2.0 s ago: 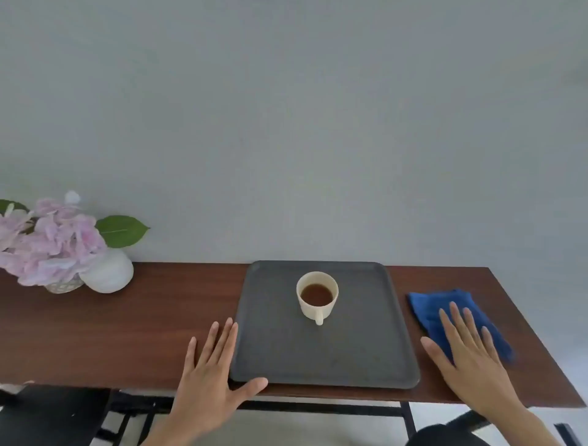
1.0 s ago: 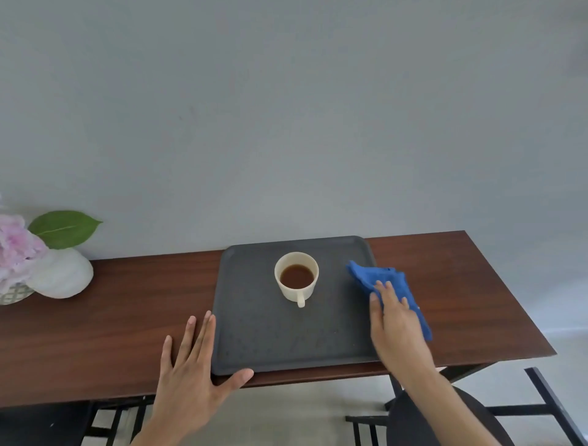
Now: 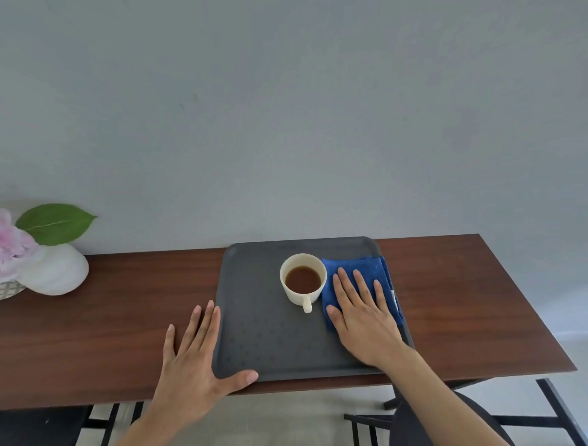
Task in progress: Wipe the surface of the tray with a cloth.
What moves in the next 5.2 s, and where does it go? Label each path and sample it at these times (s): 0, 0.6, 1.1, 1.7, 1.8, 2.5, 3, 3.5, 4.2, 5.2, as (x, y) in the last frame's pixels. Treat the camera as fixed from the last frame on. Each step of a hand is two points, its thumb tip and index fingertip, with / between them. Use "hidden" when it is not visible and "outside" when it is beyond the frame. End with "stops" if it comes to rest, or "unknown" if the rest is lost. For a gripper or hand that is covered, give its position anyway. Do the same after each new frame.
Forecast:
blue cloth: (359, 291) (353, 267) (367, 330) (372, 332) (367, 319) (356, 272) (357, 346) (334, 345) (242, 339) (344, 344)
left hand: (254, 371)/(214, 306) (256, 374)/(215, 308) (256, 374)/(214, 309) (256, 374)/(215, 307) (256, 375)/(215, 308) (256, 374)/(214, 308) (255, 373)/(211, 306) (239, 387)/(209, 307) (235, 380)/(213, 311) (240, 389)/(209, 306)
right hand: (333, 304)/(338, 273) (328, 279)/(333, 253) (351, 351)/(342, 319) (342, 351)/(347, 313) (338, 335)/(346, 298) (332, 285)/(335, 259) (340, 367)/(335, 333) (318, 376)/(322, 348) (222, 364)/(229, 319) (341, 365)/(334, 331)

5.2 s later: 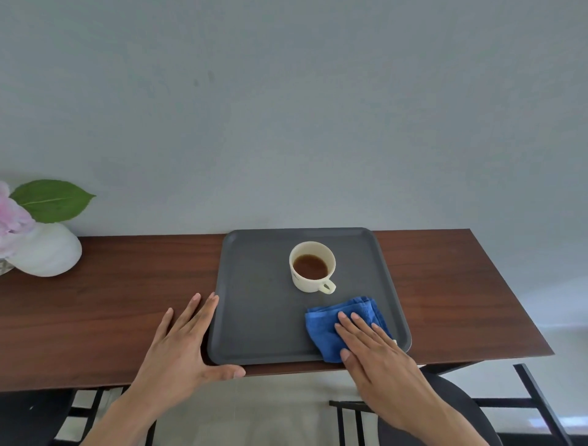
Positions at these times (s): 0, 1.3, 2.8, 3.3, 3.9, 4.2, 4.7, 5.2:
blue cloth: (346, 328) (254, 320) (251, 336) (303, 334) (375, 330) (373, 315) (357, 266) (355, 265)
left hand: (246, 370)/(213, 290) (241, 363)/(216, 299) (227, 359)/(214, 303) (246, 368)/(212, 290) (249, 367)/(214, 287) stops
right hand: (344, 347)/(337, 316) (235, 346)/(244, 322) (234, 373)/(236, 357) (293, 349)/(293, 315) (370, 346)/(366, 307) (358, 324)/(365, 291) (343, 270)/(349, 245) (343, 272)/(348, 247)

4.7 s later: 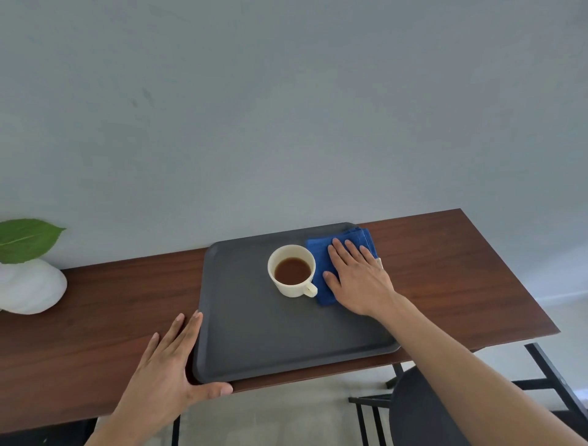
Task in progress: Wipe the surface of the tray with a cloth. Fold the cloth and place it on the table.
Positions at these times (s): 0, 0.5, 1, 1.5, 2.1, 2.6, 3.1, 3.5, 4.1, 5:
blue cloth: (342, 264) (340, 263) (352, 313) (351, 333) (358, 334) (359, 346) (433, 294) (455, 283) (455, 282) (460, 284)
left hand: (233, 385)/(194, 305) (234, 382)/(193, 304) (236, 382)/(194, 305) (251, 374)/(206, 306) (345, 334)/(321, 310) (353, 350)/(316, 300) (430, 307)/(401, 254) (454, 291)/(414, 248) (468, 296)/(415, 253) (234, 347)/(180, 315)
right hand: (327, 270)/(333, 243) (327, 272)/(331, 245) (339, 332)/(337, 293) (366, 335)/(363, 310) (385, 332)/(396, 325) (390, 337)/(395, 312) (463, 304)/(457, 269) (487, 282)/(489, 265) (472, 290)/(482, 256) (358, 306)/(377, 267)

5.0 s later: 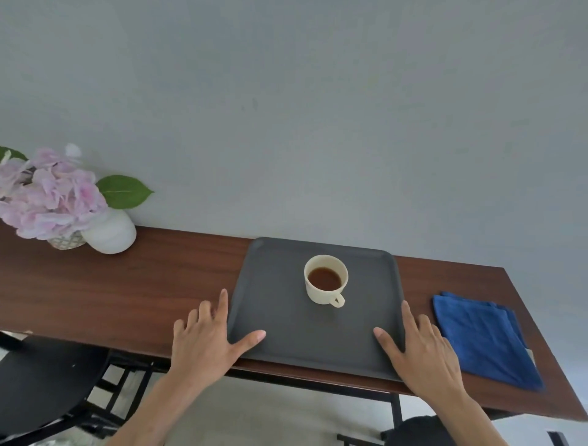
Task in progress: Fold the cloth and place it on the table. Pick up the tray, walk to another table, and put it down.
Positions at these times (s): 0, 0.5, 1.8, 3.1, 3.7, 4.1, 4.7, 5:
gray tray: (319, 307) (317, 307) outside hidden hidden hidden hidden hidden
cream cup of coffee: (325, 280) (325, 281) outside hidden hidden hidden hidden hidden
left hand: (261, 328)/(221, 287) (264, 334)/(229, 283) outside/(399, 362) unknown
right hand: (380, 327)/(406, 298) (372, 333)/(409, 300) outside unknown

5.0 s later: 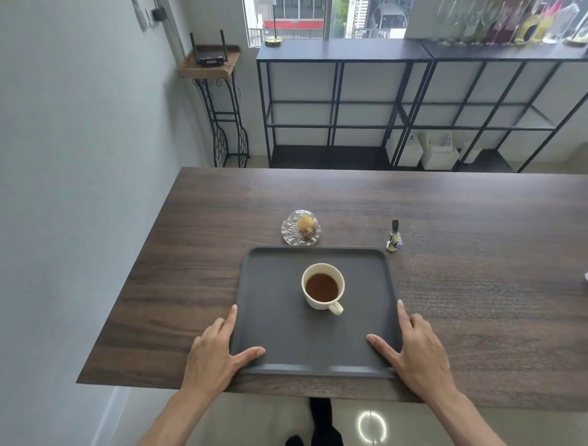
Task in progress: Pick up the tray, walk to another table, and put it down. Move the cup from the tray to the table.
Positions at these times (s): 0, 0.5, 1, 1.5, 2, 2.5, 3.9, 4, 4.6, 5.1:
left hand: (264, 346)/(232, 303) (312, 313)/(291, 263) (319, 308)/(316, 263) (309, 305)/(319, 262) (299, 296)/(302, 250) (242, 321)/(235, 297) (314, 304)/(317, 262) (314, 304)/(318, 261) (248, 296)/(237, 275) (243, 308)/(238, 290)
right hand: (374, 334)/(403, 303) (346, 319)/(356, 296) (338, 328)/(339, 314) (328, 332)/(326, 320) (342, 331)/(341, 314) (396, 329)/(405, 308) (396, 328)/(401, 308) (396, 328)/(401, 309) (398, 326)/(401, 311) (400, 325)/(402, 311)

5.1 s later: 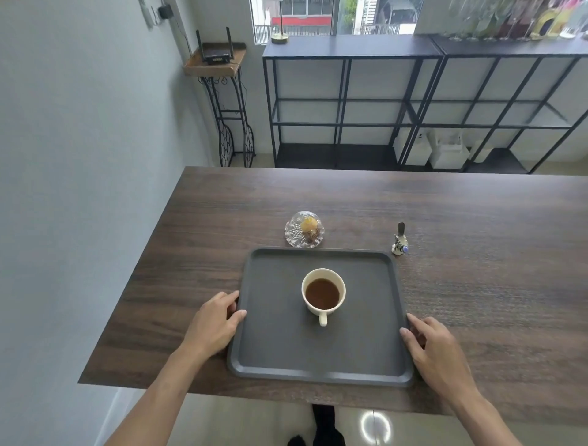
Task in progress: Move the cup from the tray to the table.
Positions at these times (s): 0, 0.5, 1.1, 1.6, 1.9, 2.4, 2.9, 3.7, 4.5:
glass dish with pastry: (304, 230) (304, 230) (307, 226) (308, 225) (301, 223) (248, 222) (175, 243) (160, 253) (159, 255)
small metal figurine: (400, 241) (400, 241) (400, 241) (399, 237) (388, 227) (313, 197) (213, 241) (186, 254) (181, 255)
left hand: (244, 311)/(239, 293) (244, 310)/(238, 297) (319, 232)/(280, 218) (326, 239)/(287, 224) (317, 237)/(282, 226) (265, 235)/(232, 224) (195, 253)/(161, 245) (179, 264)/(149, 256) (179, 268)/(143, 254)
right hand: (404, 332)/(407, 317) (404, 332)/(407, 317) (389, 248)/(401, 260) (390, 242)/(397, 254) (379, 232)/(385, 245) (304, 200)/(310, 216) (206, 245)/(214, 258) (184, 260)/(184, 272) (175, 266)/(195, 280)

